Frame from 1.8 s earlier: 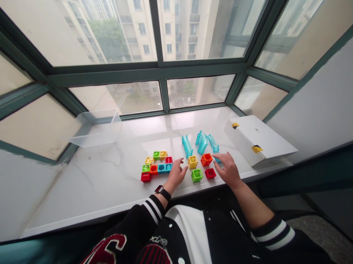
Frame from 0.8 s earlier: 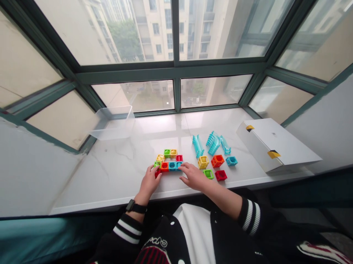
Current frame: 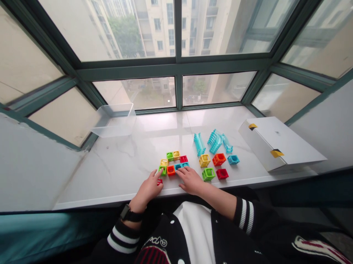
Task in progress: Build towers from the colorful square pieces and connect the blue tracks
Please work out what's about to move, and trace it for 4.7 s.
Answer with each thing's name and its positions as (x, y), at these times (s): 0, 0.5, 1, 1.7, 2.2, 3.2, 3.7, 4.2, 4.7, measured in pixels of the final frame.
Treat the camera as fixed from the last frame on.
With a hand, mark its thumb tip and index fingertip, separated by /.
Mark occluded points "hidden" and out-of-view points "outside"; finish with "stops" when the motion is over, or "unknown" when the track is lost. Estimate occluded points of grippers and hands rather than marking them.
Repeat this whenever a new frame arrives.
red cube block: (159, 182) (173, 169) (184, 167) (203, 163) (242, 164) (228, 170) stops
left hand: (159, 183)/(162, 170) (170, 172)/(167, 160) (180, 171)/(179, 160) (196, 168)/(192, 159) (201, 170)/(202, 158) (175, 162)/(177, 156) (176, 163)/(177, 159) (171, 164)/(171, 159) (163, 170)/(161, 162)
right hand: (179, 185)/(175, 172) (175, 183)/(174, 162) (185, 174)/(182, 163) (194, 170)/(198, 151) (229, 171)/(234, 157) (221, 176)/(224, 165) (221, 175)/(224, 166) (220, 175)/(224, 165) (230, 174)/(235, 161)

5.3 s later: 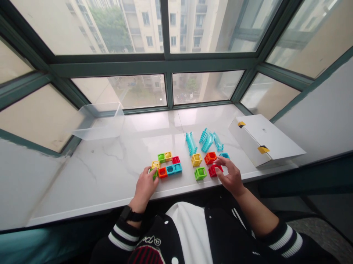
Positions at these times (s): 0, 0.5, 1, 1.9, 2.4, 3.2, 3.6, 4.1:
green cube block: (153, 173) (149, 177) (167, 168) (183, 175) (188, 171) (203, 167) (211, 164) (205, 168)
left hand: (155, 177)/(157, 169) (149, 179)/(150, 168) (161, 167)/(165, 162) (178, 166)/(187, 167) (188, 174)/(182, 164) (198, 178)/(193, 163) (200, 182)/(197, 167) (198, 179)/(198, 171)
right hand: (217, 167)/(217, 157) (216, 168)/(215, 158) (202, 173)/(199, 163) (188, 181)/(186, 169) (188, 175)/(184, 165) (204, 172)/(201, 159) (211, 169)/(210, 159) (207, 173)/(203, 162)

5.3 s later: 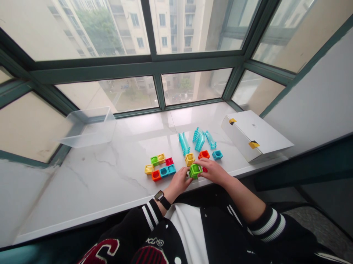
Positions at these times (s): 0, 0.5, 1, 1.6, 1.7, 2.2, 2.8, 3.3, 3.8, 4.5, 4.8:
blue cube block: (164, 172) (164, 172) (164, 172) (164, 172) (164, 172) (164, 172) (162, 175) (161, 178) (163, 177) (171, 168) (170, 170)
left hand: (192, 179)/(192, 170) (192, 179)/(192, 171) (151, 166)/(150, 161) (164, 177)/(164, 167) (165, 177)/(166, 167) (161, 177)/(166, 168) (156, 179)/(163, 169) (156, 183)/(162, 170) (156, 180)/(160, 167) (164, 180)/(166, 168) (171, 181)/(166, 161)
right hand: (199, 174)/(193, 163) (199, 174)/(193, 163) (198, 174)/(194, 159) (170, 181)/(164, 170) (170, 184)/(164, 171) (171, 187)/(168, 175) (169, 187)/(166, 173) (164, 181)/(163, 173) (164, 180)/(167, 172) (175, 172)/(176, 161) (175, 176)/(173, 161)

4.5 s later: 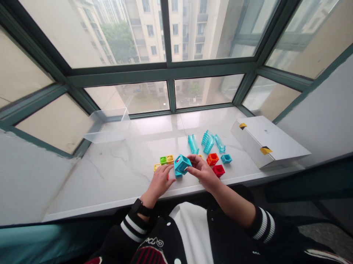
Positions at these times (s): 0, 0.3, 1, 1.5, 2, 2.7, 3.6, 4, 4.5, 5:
blue cube block: (182, 164) (181, 166) (195, 163) (242, 151) (235, 152) (231, 152) (230, 154) stops
left hand: (173, 178)/(175, 166) (181, 178)/(177, 158) (190, 172)/(187, 161) (191, 173)/(191, 165) (189, 173)/(189, 165) (189, 172)/(189, 166) (182, 170)/(182, 164) (166, 171)/(164, 164) (163, 179)/(166, 169) (165, 181)/(168, 174)
right hand: (186, 168)/(186, 159) (186, 172)/(185, 158) (189, 174)/(191, 153) (232, 158)/(238, 149) (228, 159)/(233, 151) (224, 160)/(227, 152) (223, 160)/(225, 155) (232, 165)/(237, 155) (233, 159)/(236, 148) (219, 163)/(219, 154)

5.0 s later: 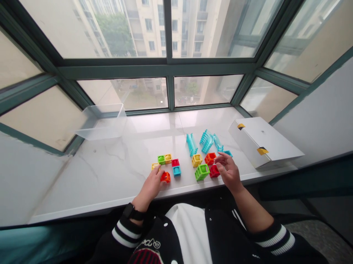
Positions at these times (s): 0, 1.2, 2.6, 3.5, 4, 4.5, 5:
orange cube block: (165, 177) (187, 171) (218, 154) (213, 154) stops
left hand: (163, 180)/(165, 173) (185, 179)/(182, 160) (180, 169)/(180, 158) (173, 170)/(175, 165) stops
right hand: (218, 163)/(218, 154) (192, 176)/(187, 163) (213, 160)/(217, 147) (210, 158)/(214, 150) stops

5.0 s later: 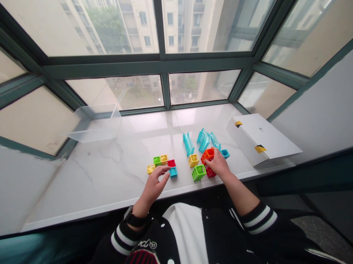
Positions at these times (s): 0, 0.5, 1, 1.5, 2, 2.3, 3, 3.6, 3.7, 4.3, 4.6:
yellow cube block: (151, 169) (151, 169) (151, 169) (151, 169) (151, 169) (151, 169) (154, 170) (151, 173) (150, 171) (184, 171) (186, 168)
left hand: (169, 173)/(171, 168) (169, 173)/(171, 168) (169, 174)/(171, 168) (169, 174)/(170, 167) (169, 175)/(171, 168) (165, 173)/(167, 167) (157, 172)/(156, 163) (151, 173)/(154, 164) (152, 171)/(153, 161) (178, 178)/(180, 166) (182, 175)/(181, 160)
right hand: (206, 160)/(210, 147) (206, 159)/(210, 149) (206, 159)/(211, 147) (206, 159)/(215, 145) (206, 158)/(213, 145) (207, 160)/(214, 144) (212, 158)/(215, 145) (212, 161)/(213, 148) (212, 161)/(212, 149) (188, 175)/(184, 158) (191, 174)/(188, 156)

